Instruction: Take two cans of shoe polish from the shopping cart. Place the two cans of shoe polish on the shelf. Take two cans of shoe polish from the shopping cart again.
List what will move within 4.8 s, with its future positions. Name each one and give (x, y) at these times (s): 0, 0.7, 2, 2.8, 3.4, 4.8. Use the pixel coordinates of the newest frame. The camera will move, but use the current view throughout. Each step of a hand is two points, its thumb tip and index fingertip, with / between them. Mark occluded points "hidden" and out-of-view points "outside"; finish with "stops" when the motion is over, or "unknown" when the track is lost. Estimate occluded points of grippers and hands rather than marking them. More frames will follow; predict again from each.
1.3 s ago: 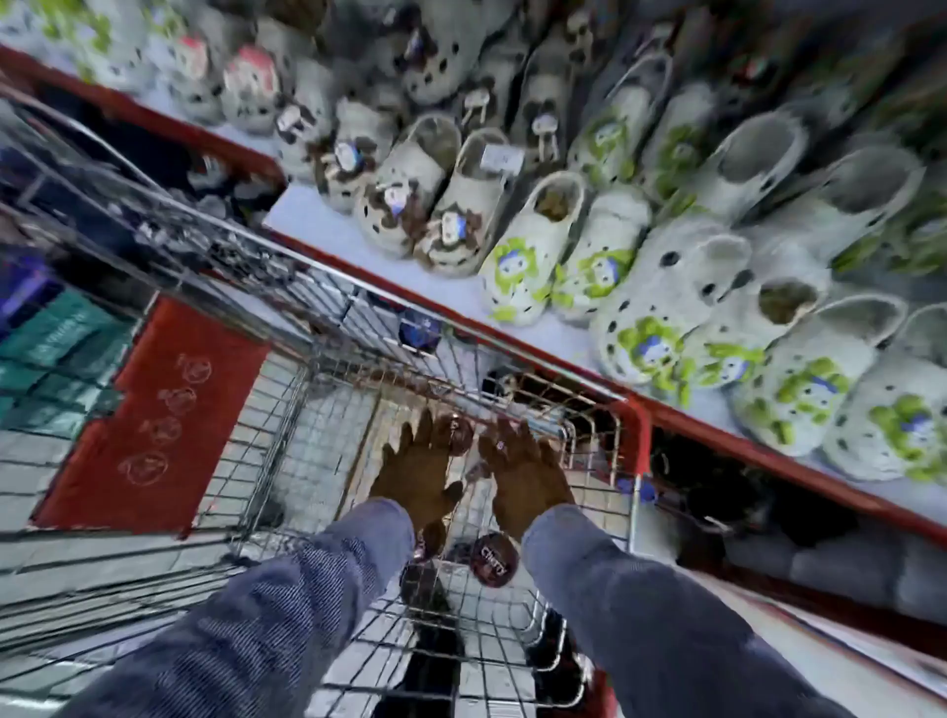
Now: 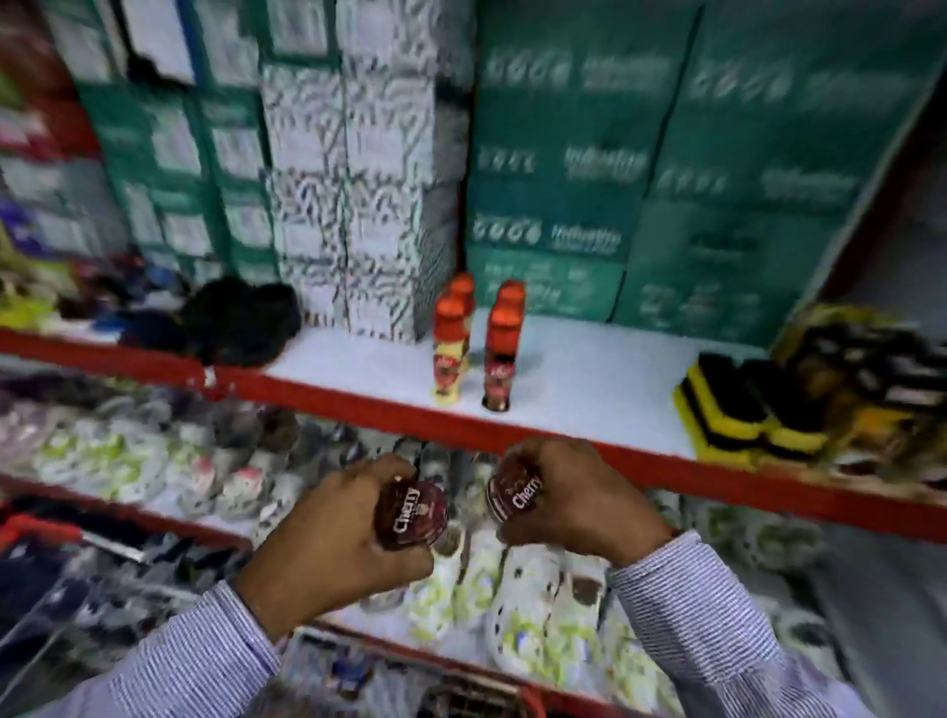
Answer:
round dark red Cherry polish tin: (411, 512) (583, 363) (575, 397) stops
round dark red Cherry polish tin: (516, 490) (622, 378) (629, 404) stops
round dark red Cherry polish tin: outside outside outside outside (381, 648) (587, 367)
round dark red Cherry polish tin: outside outside outside outside (466, 613) (632, 369)
left hand: (431, 565)/(422, 485) (591, 381)/(564, 356) outside/(426, 691) outside (393, 695)/(392, 625) (595, 362)/(589, 360)
right hand: (504, 537)/(504, 484) (626, 402)/(632, 362) outside/(474, 660) outside (454, 660)/(459, 601) (641, 372)/(621, 369)

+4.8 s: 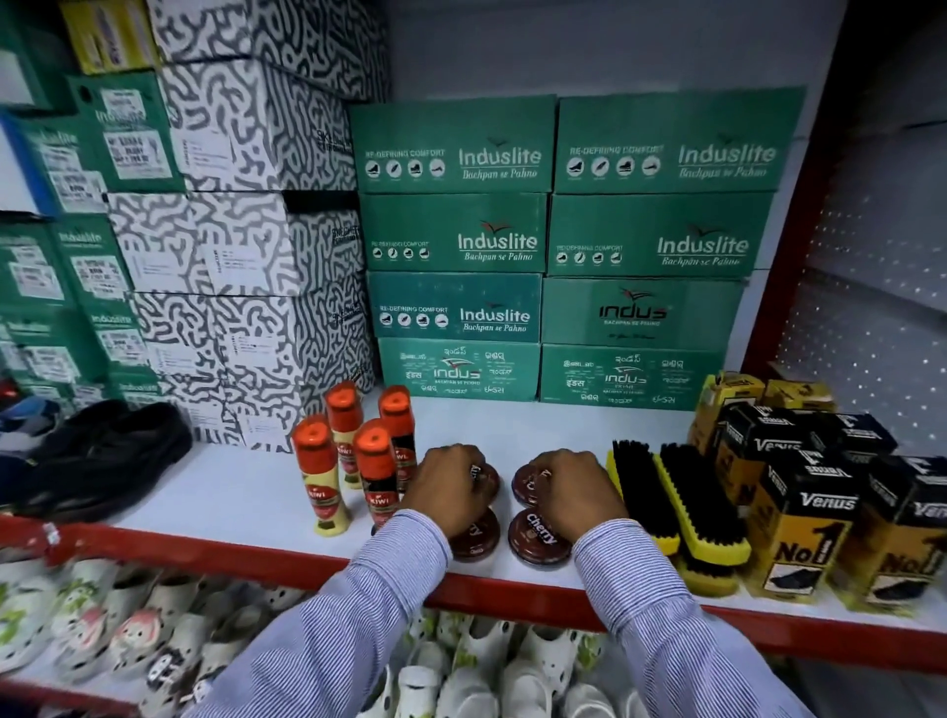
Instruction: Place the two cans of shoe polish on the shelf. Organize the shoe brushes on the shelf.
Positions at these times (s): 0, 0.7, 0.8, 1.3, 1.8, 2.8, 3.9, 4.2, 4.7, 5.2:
round dark red Cherry polish tin: (539, 536) (539, 536) (539, 536) (523, 538) (520, 532) stops
round dark red Cherry polish tin: (528, 483) (524, 482) (524, 481) (534, 483) (534, 483) (531, 483) (548, 487) stops
stacked yellow and black shoe brushes: (641, 496) (641, 496) (641, 496) (641, 496) (641, 496) (641, 496) (642, 510) (650, 513) (685, 584) (685, 584)
stacked yellow and black shoe brushes: (701, 508) (701, 508) (701, 508) (701, 508) (701, 508) (701, 508) (711, 512) (720, 516) (818, 595) (818, 595)
left hand: (491, 476)/(488, 470) (498, 475)/(499, 468) (499, 474)/(500, 470) (493, 522)/(486, 517) (494, 538)/(500, 527) (498, 527)/(495, 514) (654, 542)/(668, 497) (656, 540)/(668, 496) (762, 506)/(765, 438) (822, 511)/(832, 465)
right hand: (541, 483)/(524, 477) (533, 494)/(516, 502) (532, 494)/(517, 499) (524, 524)/(522, 519) (523, 544)/(513, 553) (527, 524)/(521, 500) (744, 561)/(691, 517) (740, 563)/(693, 519) (885, 490)/(840, 419) (918, 509)/(889, 478)

